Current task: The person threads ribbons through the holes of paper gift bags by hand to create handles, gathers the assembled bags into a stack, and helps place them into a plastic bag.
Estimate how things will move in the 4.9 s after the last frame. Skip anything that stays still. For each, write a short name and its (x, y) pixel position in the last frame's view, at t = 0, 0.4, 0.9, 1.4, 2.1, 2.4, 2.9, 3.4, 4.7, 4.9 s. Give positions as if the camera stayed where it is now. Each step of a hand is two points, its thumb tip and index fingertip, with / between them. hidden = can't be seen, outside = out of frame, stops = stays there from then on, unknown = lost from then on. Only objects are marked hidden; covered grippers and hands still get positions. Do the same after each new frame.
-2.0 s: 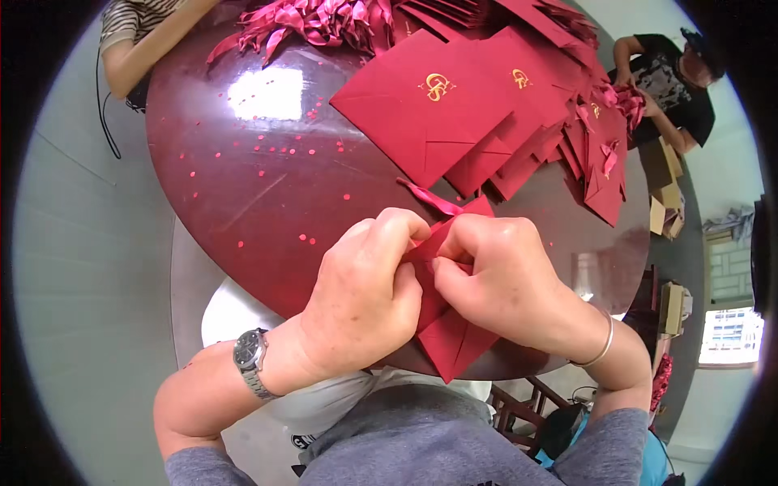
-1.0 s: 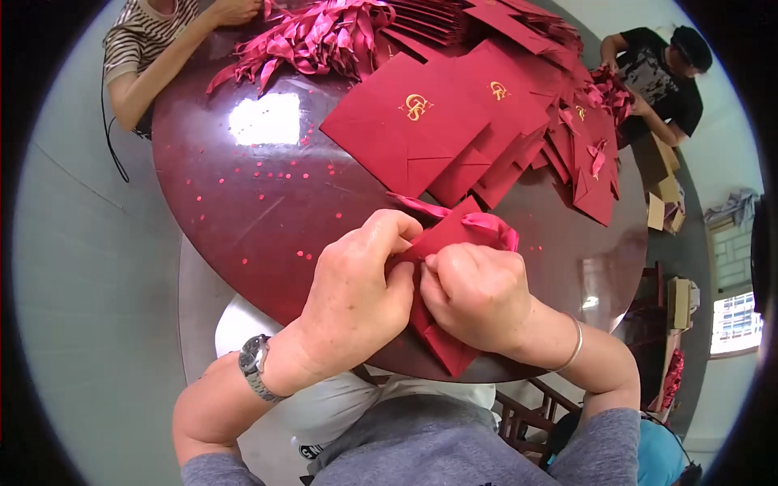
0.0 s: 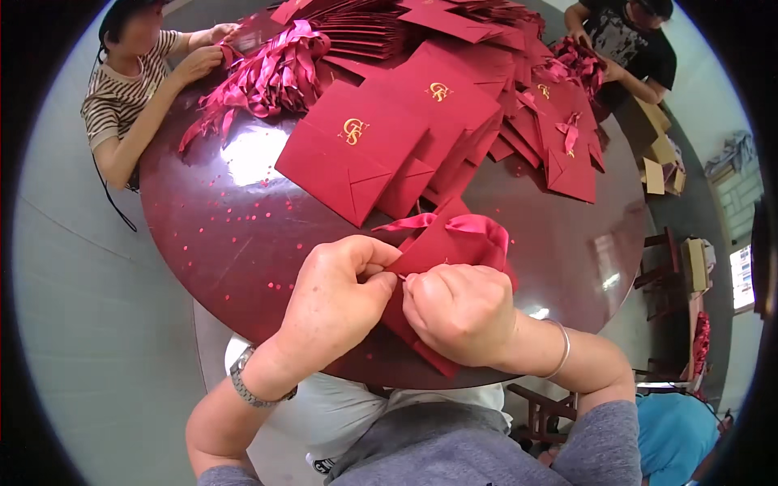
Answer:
pink satin ribbon: (496, 236) (490, 229) (492, 242) (484, 254) (427, 279) (427, 273) (418, 265) (379, 233) (391, 270) (425, 280)
left hand: (385, 275)/(392, 263) (381, 277)/(393, 258) (390, 278)/(400, 278) (376, 265)/(386, 262) (295, 215)/(298, 215) (324, 224)/(326, 214) (389, 300)/(387, 285) (425, 276)/(419, 259) (382, 260)/(376, 246) (409, 270)/(402, 253)
right hand: (416, 288)/(434, 301) (413, 280)/(411, 258) (408, 309)/(409, 283) (409, 389)/(389, 367) (427, 414)/(387, 366) (425, 409)/(389, 365) (419, 403)/(388, 359) (415, 402)/(382, 361) (409, 399)/(382, 364) (442, 403)/(425, 372)

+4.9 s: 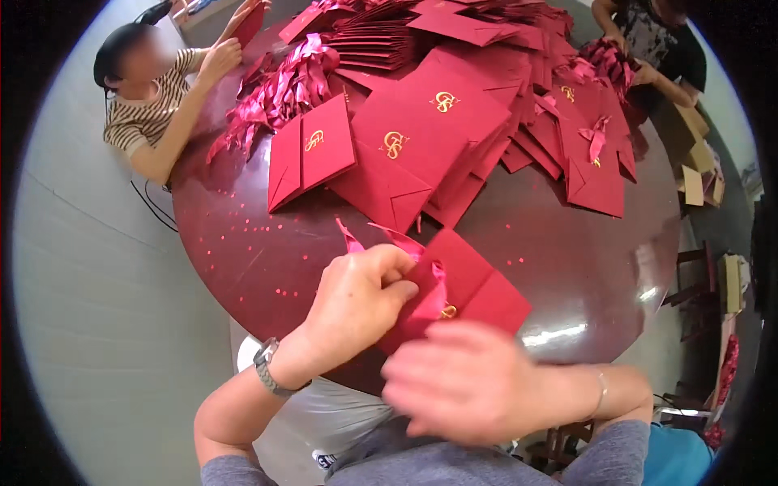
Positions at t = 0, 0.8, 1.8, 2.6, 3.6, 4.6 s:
red paper gift bag with gold logo: (450, 304) (449, 341) (439, 345) (441, 355) (456, 286) (398, 307)
pink satin ribbon: (430, 294) (442, 325) (426, 313) (434, 302) (425, 316) (425, 316)
pink satin ribbon: hidden hidden hidden hidden (220, 148) (335, 332)
left hand: (406, 285)/(400, 269) (418, 311)/(432, 301) (347, 255)/(350, 260) (425, 387)/(433, 328) (214, 149)/(206, 149) (349, 361)/(344, 339)
right hand: (416, 420)/(398, 389) (457, 217)/(460, 226) (442, 397)/(434, 381) (476, 402)/(453, 386) (522, 309)/(496, 304) (369, 365)/(287, 309)

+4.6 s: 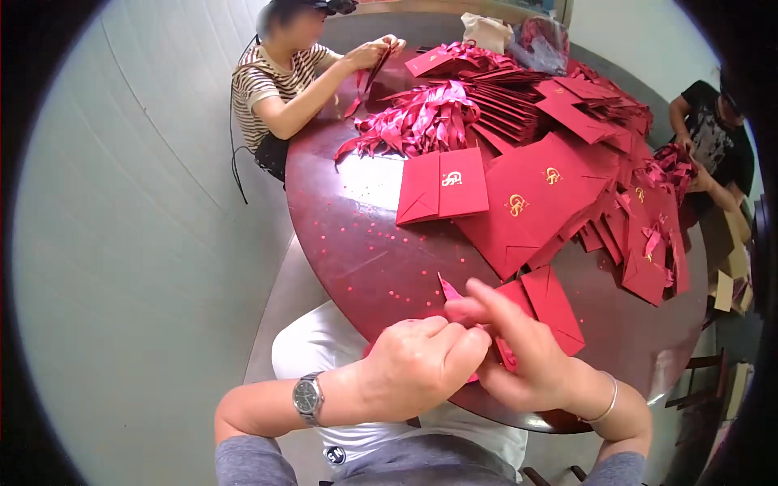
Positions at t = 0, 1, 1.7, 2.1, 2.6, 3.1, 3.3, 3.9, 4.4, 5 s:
red paper gift bag with gold logo: (532, 318) (543, 316) (539, 323) (531, 328) (540, 363) (498, 364) (498, 360) (507, 326) (505, 313) (500, 322)
pink satin ribbon: (501, 350) (496, 337) (479, 344) (478, 353) (470, 236) (487, 288) (488, 291) (464, 274) (466, 278) (473, 278)
pink satin ribbon: (468, 330) (570, 367) (631, 365) (628, 364) (594, 347) (565, 355) (563, 349) (587, 303) (584, 297) (582, 297)
left hand: (459, 360)/(469, 339) (465, 317)/(476, 293) (471, 318)/(479, 293) (466, 331)/(474, 293) (448, 280)/(466, 273) (479, 337)/(489, 311) (485, 338)/(492, 308) (498, 316)/(499, 311) (499, 318)/(498, 315) (496, 316)/(499, 306)
right hand: (480, 365)/(463, 298) (591, 327)/(585, 323) (572, 337)/(573, 334) (570, 324)/(569, 326) (544, 422)/(547, 419) (554, 386)/(549, 381) (516, 388)/(515, 378) (526, 321)/(529, 317) (518, 316)/(526, 313) (515, 320)/(523, 319)

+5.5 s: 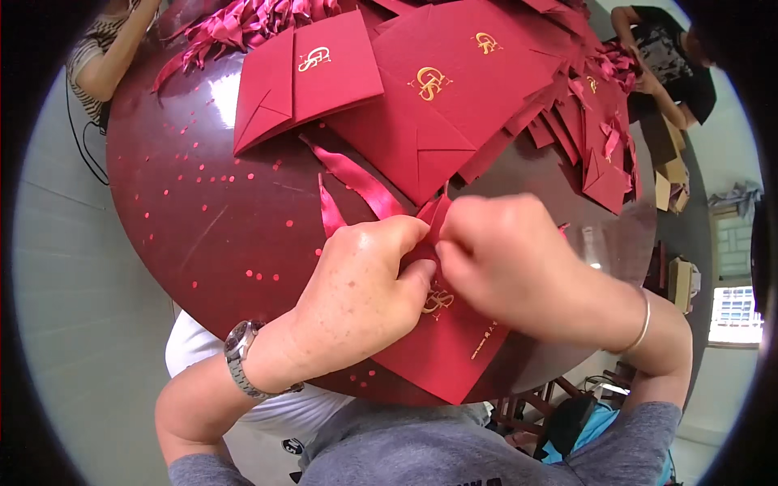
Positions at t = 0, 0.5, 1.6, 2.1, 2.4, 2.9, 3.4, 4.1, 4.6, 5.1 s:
red paper gift bag with gold logo: (440, 304) (440, 302) (442, 335) (443, 335) (447, 329) (441, 323) (435, 311) (452, 315) (461, 307) (446, 310)
pink satin ribbon: (374, 194) (372, 190) (398, 206) (407, 210) (407, 205) (400, 200) (401, 188) (428, 193) (392, 221) (410, 172)
pink satin ribbon: (559, 233) (520, 332) (455, 276) (457, 276) (475, 285) (503, 281) (540, 319) (507, 308) (479, 243) (490, 246)
left hand: (421, 261)/(415, 254) (419, 268)/(431, 238) (358, 244)/(365, 240) (325, 221)/(333, 201) (342, 323)/(348, 295) (350, 313)/(346, 304) (354, 288)/(345, 272) (382, 283)/(373, 267) (399, 311)/(395, 278) (381, 281)/(390, 267)
right hand: (447, 245)/(456, 238) (452, 254)/(442, 213) (460, 295)/(443, 242) (481, 285)/(466, 231) (555, 254)/(542, 233) (614, 301)/(612, 299) (615, 374)/(630, 379) (457, 424)/(426, 416) (446, 276)/(451, 255) (425, 292)/(436, 282)

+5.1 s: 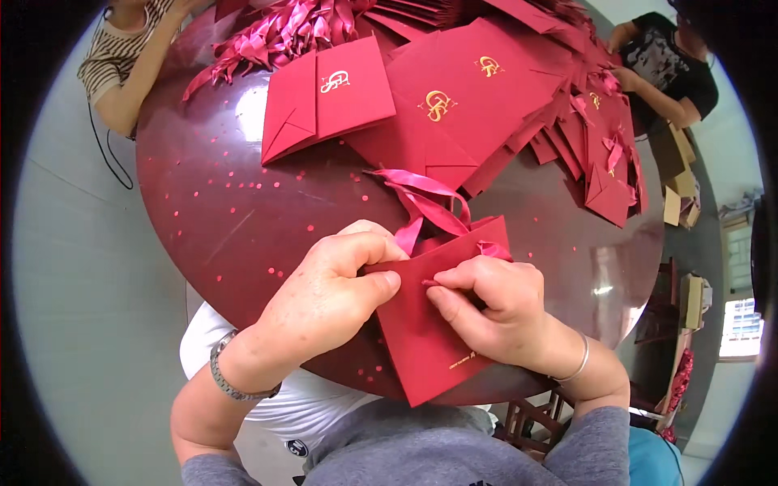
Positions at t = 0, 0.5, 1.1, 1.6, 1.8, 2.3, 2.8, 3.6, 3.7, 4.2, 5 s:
red paper gift bag with gold logo: (450, 310) (449, 303) (445, 294) (448, 276) (434, 279) (430, 293) (434, 277) (456, 286) (454, 288) (452, 272) (445, 271)
pink satin ribbon: (419, 185) (413, 183) (387, 220) (368, 202) (366, 203) (369, 211) (361, 209) (402, 170) (407, 176) (380, 183) (380, 183)
pink satin ribbon: (491, 252) (488, 246) (430, 213) (451, 198) (471, 216) (466, 223) (460, 213) (495, 236) (498, 245) (489, 268) (486, 271)
left hand: (391, 281)/(400, 269) (396, 287)/(407, 274) (386, 276)/(391, 256) (374, 260)/(380, 243) (373, 258)/(381, 245) (371, 263)/(379, 255) (371, 267)/(379, 250) (391, 268)/(403, 260) (389, 277)/(398, 271) (359, 269)/(374, 262) (360, 287)/(366, 282)
right hand: (432, 293)/(441, 284) (427, 288)/(437, 284) (418, 274)/(425, 268) (411, 258)/(417, 250) (417, 267)/(414, 257) (405, 271)/(416, 265) (407, 260)/(420, 261) (406, 298)/(418, 252) (406, 304)/(418, 256) (435, 391)/(423, 370) (429, 408)/(416, 373)

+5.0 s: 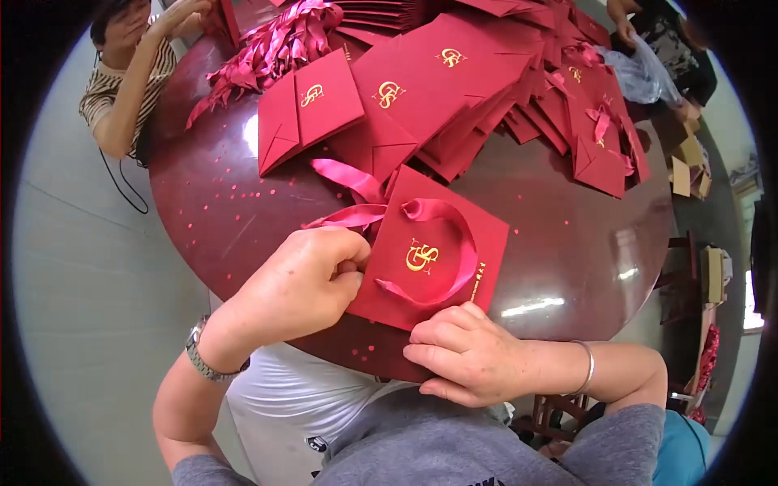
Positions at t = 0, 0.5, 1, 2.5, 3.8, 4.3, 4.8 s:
red paper gift bag with gold logo: (428, 255) (425, 257) (427, 277) (456, 278) (454, 306) (462, 298) (443, 347)
pink satin ribbon: (350, 179) (350, 179) (354, 189) (388, 196) (355, 217) (353, 219) (400, 244)
pink satin ribbon: (467, 252) (467, 253) (440, 221) (422, 260) (415, 255) (424, 250) (426, 300)
left hand: (349, 276)/(353, 271) (346, 281)/(348, 274) (357, 283)/(358, 273) (265, 199)/(263, 199) (403, 253)/(403, 243) (415, 265)/(404, 249) (377, 328)/(368, 299)
right hand: (427, 392)/(409, 356) (430, 391)/(412, 359) (402, 316)/(375, 276) (444, 396)/(429, 383) (413, 189)/(416, 192) (424, 178)/(425, 172) (491, 322)/(504, 275)

